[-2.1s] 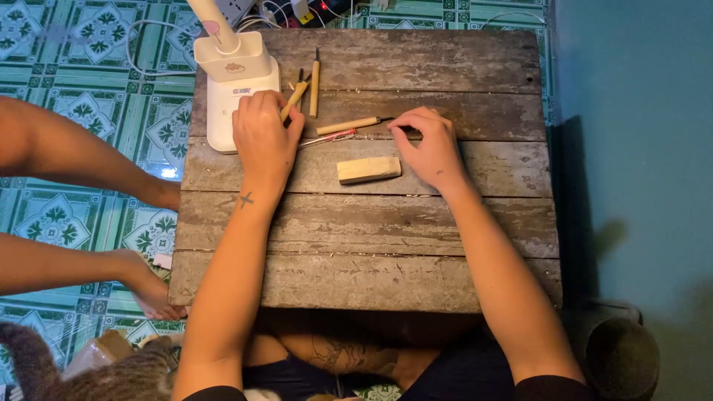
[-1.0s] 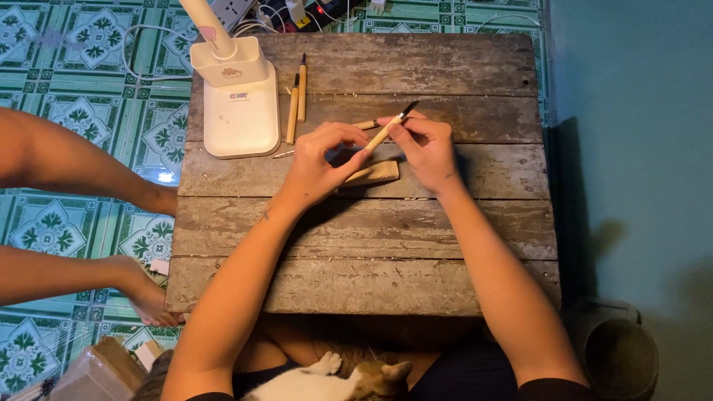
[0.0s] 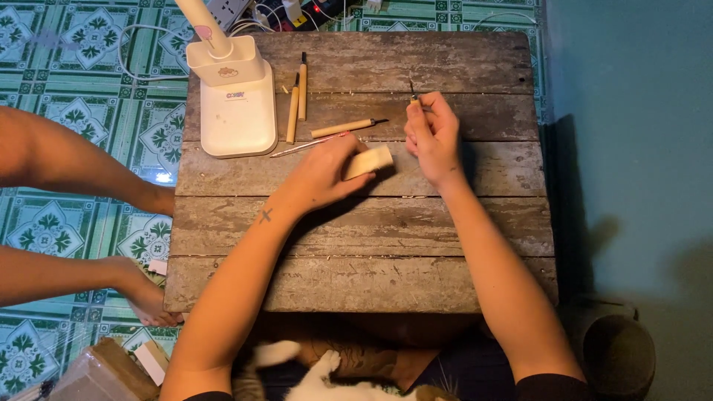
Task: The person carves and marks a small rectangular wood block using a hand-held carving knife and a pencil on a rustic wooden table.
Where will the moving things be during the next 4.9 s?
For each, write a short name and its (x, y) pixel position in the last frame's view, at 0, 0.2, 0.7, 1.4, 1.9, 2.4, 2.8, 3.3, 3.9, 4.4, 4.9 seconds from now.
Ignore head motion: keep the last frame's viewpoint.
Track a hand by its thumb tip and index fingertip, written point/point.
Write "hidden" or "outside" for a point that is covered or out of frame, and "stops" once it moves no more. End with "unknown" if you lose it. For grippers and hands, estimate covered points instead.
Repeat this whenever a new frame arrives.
small rectangular wood block: (365, 163) (351, 141) (336, 124) stops
wooden-handled carving knife: (417, 115) (406, 120) (377, 150) (374, 154) (371, 153) (366, 149) (364, 151) (365, 145) (365, 148) stops
left hand: (364, 181)/(362, 153) (364, 155)/(344, 128) (356, 138)/(331, 107) (362, 143)/(346, 128) (365, 140)/(343, 137) (361, 134)/(337, 137) (359, 137)/(339, 125) (364, 129)/(339, 132) (364, 131)/(337, 133) (360, 135)/(343, 131) (359, 135)/(342, 126)
right hand: (414, 103)/(410, 112) (400, 112)/(399, 115) (363, 143)/(364, 151) (360, 148)/(362, 157) (359, 145)/(361, 155) (356, 142)/(357, 151) (352, 148)/(352, 154) (356, 140)/(357, 147) (355, 144)/(358, 150) stops

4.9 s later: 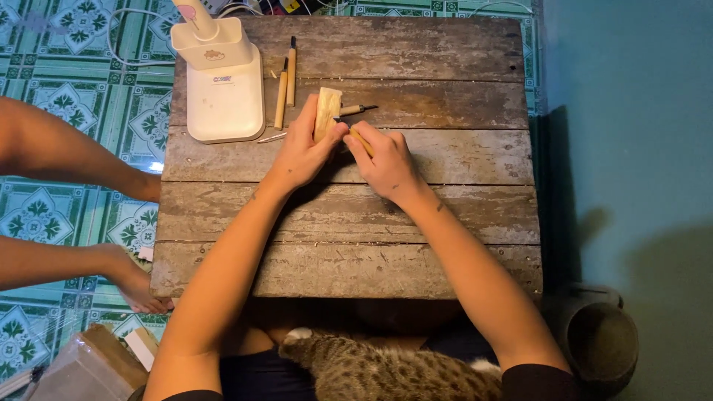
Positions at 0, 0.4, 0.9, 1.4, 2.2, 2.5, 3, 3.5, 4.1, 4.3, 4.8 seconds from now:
right hand: (348, 135)/(351, 144) (353, 130)/(351, 137) (343, 135)/(340, 138) (344, 133)/(343, 136) (345, 134)/(347, 135) (345, 132)/(345, 133) (347, 130)/(347, 129) (343, 135)/(347, 142) (344, 137)/(347, 142) (347, 133)/(349, 139) (343, 136)/(346, 144)

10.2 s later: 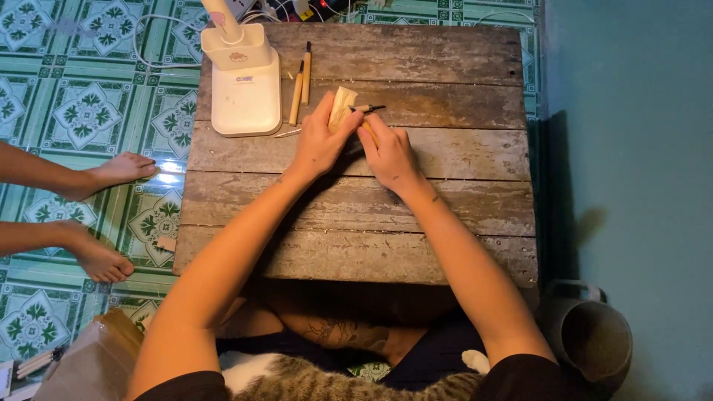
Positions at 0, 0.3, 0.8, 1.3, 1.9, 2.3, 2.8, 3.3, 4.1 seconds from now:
small rectangular wood block: (341, 110) (340, 111) (341, 112) (316, 110) (281, 104) (272, 103) (274, 100) (293, 101) (302, 102)
wooden-handled carving knife: (368, 129) (370, 128) (370, 128) (389, 100) (381, 80) (375, 79) stops
left hand: (369, 113)/(347, 117) (365, 112)/(343, 115) (367, 113)/(342, 120) (335, 108)/(331, 117) (295, 93)/(294, 98) (286, 95)/(288, 95) (293, 92)/(288, 92) (318, 101)/(302, 103) (333, 105)/(313, 99)
right hand: (359, 126)/(360, 131) (357, 124)/(358, 129) (360, 125)/(360, 131) (389, 101)/(384, 91) (379, 85)/(382, 76) (324, 70)/(327, 66) (352, 73)/(345, 68) (372, 108)/(370, 104) (382, 105)/(384, 83)

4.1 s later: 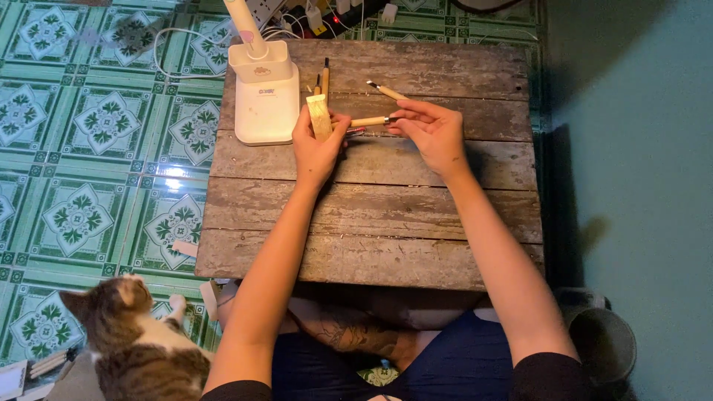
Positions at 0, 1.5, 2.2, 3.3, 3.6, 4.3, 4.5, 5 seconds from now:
small rectangular wood block: (320, 117) (295, 124) (315, 130) (331, 132) (366, 135) (374, 130) stops
wooden-handled carving gouge: (367, 121) (398, 109) (405, 107) (412, 109) stops
wooden-handled narrow carving chisel: (325, 86) (325, 86) (325, 86) (362, 94) (419, 127) (400, 138) stops
left hand: (349, 120)/(330, 114) (310, 121)/(299, 122) (316, 144)/(306, 136) (349, 132)/(329, 128) (376, 131)/(372, 135) (406, 146)/(383, 114) (400, 138)/(383, 111) (397, 134)/(384, 125)
right hand: (397, 121)/(399, 100) (382, 112)/(382, 101) (361, 116)/(364, 109) (374, 109)/(371, 96) (422, 141)/(424, 123) (402, 160)/(395, 135) (401, 163)/(393, 134) (400, 167)/(391, 137)

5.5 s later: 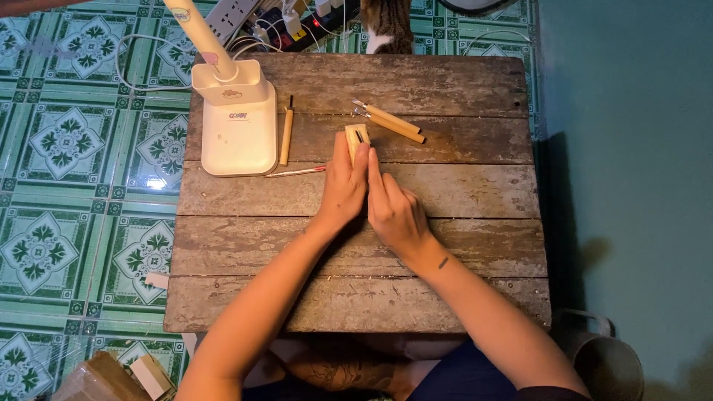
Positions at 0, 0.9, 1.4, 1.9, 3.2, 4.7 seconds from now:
small rectangular wood block: (358, 146) (362, 146) (357, 137) (371, 139) (363, 131) (212, 177)
wooden-handled narrow carving chisel: (370, 160) (374, 158) (369, 160) (384, 141) (378, 139) (512, 203)
left hand: (368, 144)/(367, 144) (372, 138)/(369, 148) (369, 136)/(365, 138) (379, 128)/(377, 143) (377, 126)/(373, 133) (222, 187)/(204, 167)
right hand: (376, 180)/(368, 148) (381, 178)/(372, 144) (375, 177)/(369, 145) (386, 155)/(384, 121) (379, 155)/(376, 122) (503, 201)/(512, 204)

